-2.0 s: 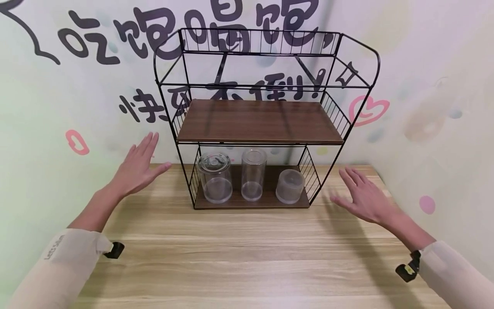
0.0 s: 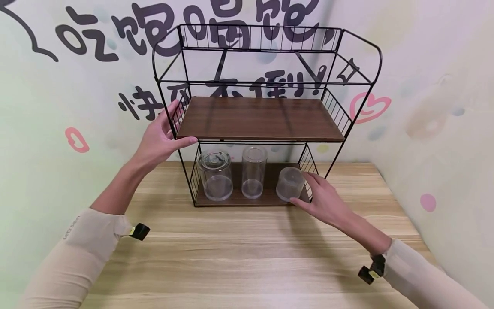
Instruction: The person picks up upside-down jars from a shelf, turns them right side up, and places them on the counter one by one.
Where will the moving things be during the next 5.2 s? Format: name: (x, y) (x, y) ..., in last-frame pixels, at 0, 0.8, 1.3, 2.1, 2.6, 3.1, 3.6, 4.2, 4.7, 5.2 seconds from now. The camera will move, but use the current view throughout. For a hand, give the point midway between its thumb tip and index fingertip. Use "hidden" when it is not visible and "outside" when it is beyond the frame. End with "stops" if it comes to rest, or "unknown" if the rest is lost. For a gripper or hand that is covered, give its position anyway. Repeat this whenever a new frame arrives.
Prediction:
short frosted plastic jar: (289, 184) (289, 184) (289, 184) (289, 189) (286, 197) (278, 202) (267, 197) (255, 189) (251, 189) (250, 195)
right hand: (296, 185) (288, 176) (288, 176) (287, 182) (286, 191) (280, 196) (273, 191) (267, 185) (264, 185) (262, 192)

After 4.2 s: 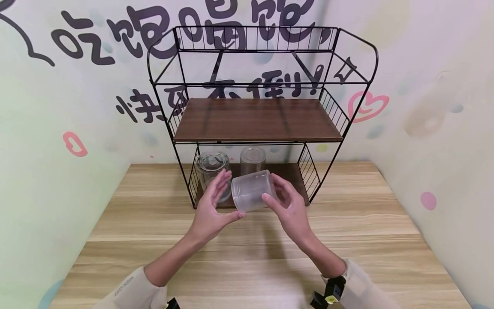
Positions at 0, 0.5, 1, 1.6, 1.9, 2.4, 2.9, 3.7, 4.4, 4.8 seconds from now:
short frosted plastic jar: (253, 191) (249, 190) (248, 196) (226, 202) (212, 208) (185, 218) (161, 215) (150, 209) stops
left hand: (235, 191) (238, 193) (234, 197) (215, 201) (203, 206) (181, 215) (159, 212) (147, 204) stops
right hand: (265, 185) (262, 186) (260, 194) (277, 200) (293, 199) (324, 188) (340, 163) (334, 129) (329, 122) (330, 123)

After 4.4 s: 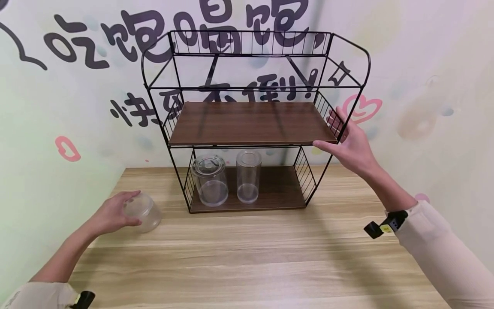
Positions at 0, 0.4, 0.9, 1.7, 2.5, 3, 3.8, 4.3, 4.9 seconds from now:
left hand: (141, 207) (141, 207) (146, 202) (172, 205) (215, 194) (233, 176) (246, 161) (249, 160) (252, 162)

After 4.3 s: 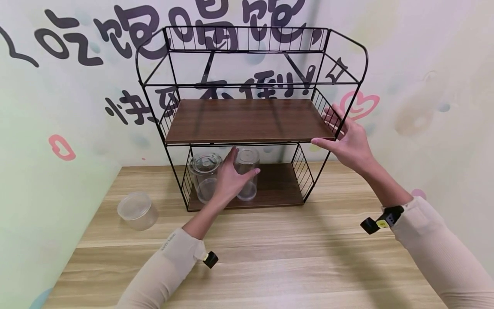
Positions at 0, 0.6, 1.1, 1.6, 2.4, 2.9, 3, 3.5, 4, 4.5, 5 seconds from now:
tall narrow clear jar: (247, 174) (248, 175) (249, 180) (249, 184) (250, 190) (252, 184) (253, 183) (258, 182) (268, 187) (283, 187) (303, 189)
left hand: (247, 157) (249, 160) (247, 164) (238, 169) (224, 178) (217, 173) (217, 172) (222, 173) (228, 185) (200, 181) (157, 159)
right hand: (321, 123) (321, 123) (321, 123) (325, 129) (322, 169) (292, 189) (289, 189) (286, 184) (297, 183) (313, 180) (327, 182)

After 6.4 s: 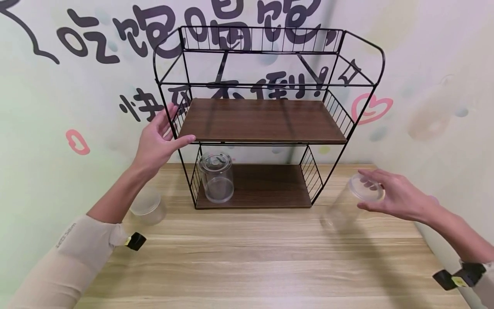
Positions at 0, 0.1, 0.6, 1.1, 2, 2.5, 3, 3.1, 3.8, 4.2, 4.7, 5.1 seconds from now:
right hand: (358, 189) (358, 190) (357, 195) (356, 196) (347, 200) (317, 198) (290, 192) (281, 192) (249, 181) (237, 173) (225, 166) (220, 164)

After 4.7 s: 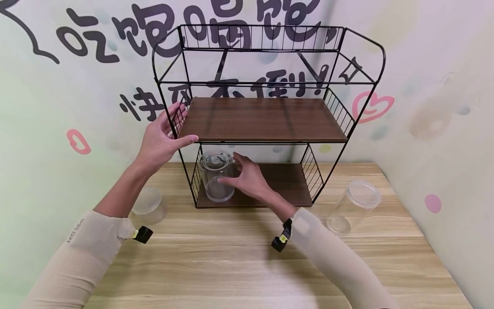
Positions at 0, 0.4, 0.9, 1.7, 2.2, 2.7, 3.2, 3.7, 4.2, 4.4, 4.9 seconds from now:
large wide clear jar: (218, 176) (218, 176) (218, 176) (225, 186) (232, 188) (246, 187) (251, 182) (253, 182) (246, 187) (244, 188) (244, 191)
right hand: (225, 165) (220, 163) (217, 163) (226, 174) (236, 178) (257, 177) (274, 175) (279, 175) (277, 182) (276, 186) (301, 178)

